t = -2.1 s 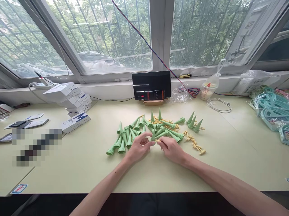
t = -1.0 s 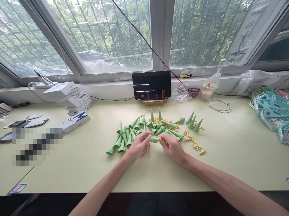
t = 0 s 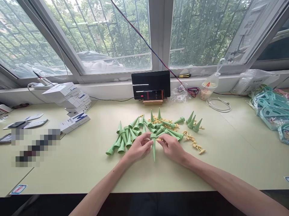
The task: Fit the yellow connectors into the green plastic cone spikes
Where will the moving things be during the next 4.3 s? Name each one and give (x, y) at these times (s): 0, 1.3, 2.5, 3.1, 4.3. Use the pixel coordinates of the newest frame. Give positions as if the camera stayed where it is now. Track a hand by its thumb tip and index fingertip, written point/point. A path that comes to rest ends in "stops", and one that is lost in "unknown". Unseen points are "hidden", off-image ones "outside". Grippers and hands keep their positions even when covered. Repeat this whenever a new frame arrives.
green plastic cone spike: (154, 146) (153, 141) (153, 141) (154, 140) (153, 137)
left hand: (154, 141)/(154, 136) (153, 141)/(154, 133) (147, 137)/(153, 141) (152, 140)/(155, 140) (154, 142)/(154, 139)
right hand: (159, 140)/(158, 143) (159, 141)/(161, 148) stops

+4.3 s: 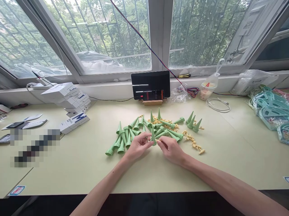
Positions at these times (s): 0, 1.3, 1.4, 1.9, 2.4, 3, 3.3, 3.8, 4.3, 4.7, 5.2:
green plastic cone spike: (153, 137) (153, 145) (153, 145) (154, 145) (153, 145) (151, 144) (152, 145) (153, 148) (153, 147) (150, 145) (152, 147)
right hand: (158, 141)/(163, 149) (159, 141)/(158, 144) (159, 141)/(159, 145) (159, 141)/(162, 148) (158, 141)/(158, 143) (157, 143)/(156, 143) (157, 143)/(157, 145) (159, 140)/(163, 149) (159, 139)/(162, 147) (158, 142)/(154, 137) (157, 143)/(154, 139)

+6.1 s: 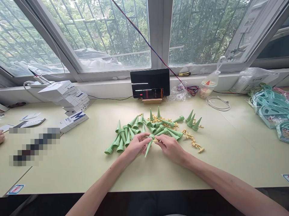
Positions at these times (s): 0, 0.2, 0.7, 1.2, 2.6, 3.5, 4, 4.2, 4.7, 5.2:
green plastic cone spike: (149, 145) (150, 145) (151, 145) (151, 145) (152, 137) (153, 138) (154, 136) (153, 139) (153, 144) (153, 143)
left hand: (152, 138)/(153, 138) (153, 138)/(153, 138) (153, 138)/(153, 136) (153, 140)/(153, 136) (150, 135)/(151, 143) (153, 141)/(153, 141) (153, 138)/(154, 134) (152, 134)/(154, 134) (153, 140)/(157, 135) (154, 141)/(156, 131)
right hand: (156, 142)/(153, 140) (157, 142)/(154, 141) (157, 141)/(156, 141) (157, 140)/(159, 147) (159, 140)/(157, 143) (158, 139)/(160, 147) (160, 136)/(161, 142) (160, 137)/(159, 141) (158, 140)/(160, 146) (157, 137)/(160, 146)

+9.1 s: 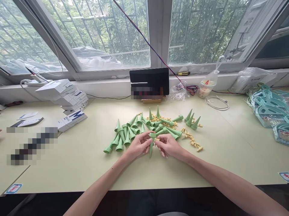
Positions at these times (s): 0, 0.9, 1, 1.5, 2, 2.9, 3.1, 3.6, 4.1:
left hand: (154, 139)/(156, 133) (153, 138)/(152, 134) (153, 139)/(153, 135) (153, 140)/(153, 139) (153, 140)/(152, 139) (147, 134)/(147, 137) stops
right hand: (153, 141)/(158, 147) (157, 136)/(163, 145) (157, 137)/(164, 146) (156, 138)/(163, 147) (157, 138)/(163, 147) (171, 124)/(170, 126) (180, 120)/(179, 119) (187, 128)/(182, 127) (187, 129)/(183, 130)

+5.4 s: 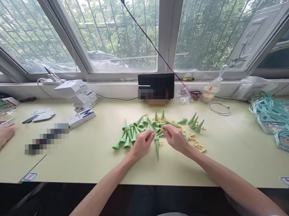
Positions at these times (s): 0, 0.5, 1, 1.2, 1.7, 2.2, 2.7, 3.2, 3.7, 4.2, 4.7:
yellow plastic connector: (161, 143) (161, 143) (161, 143) (161, 143) (161, 143) (161, 143) (161, 143) (161, 143) (161, 143) (160, 140) (159, 137)
yellow plastic connector: (162, 129) (159, 138) (158, 139) (158, 139) (159, 136) (158, 137) (160, 136) (164, 132) stops
left hand: (154, 134)/(155, 137) (157, 139)/(157, 144) (156, 139)/(159, 141) (156, 139)/(159, 141) (155, 136)/(155, 140) (155, 136)/(152, 143) (154, 135)/(153, 144) (158, 138)/(158, 138) (159, 139)/(157, 139) (158, 137)/(158, 137) (156, 133)/(155, 133)
right hand: (163, 131)/(162, 131) (160, 139)/(159, 140) (159, 140)/(159, 141) (159, 140)/(159, 141) (161, 138)/(159, 137) (160, 138)/(159, 137) (161, 134)/(161, 139) (165, 130)/(165, 132) stops

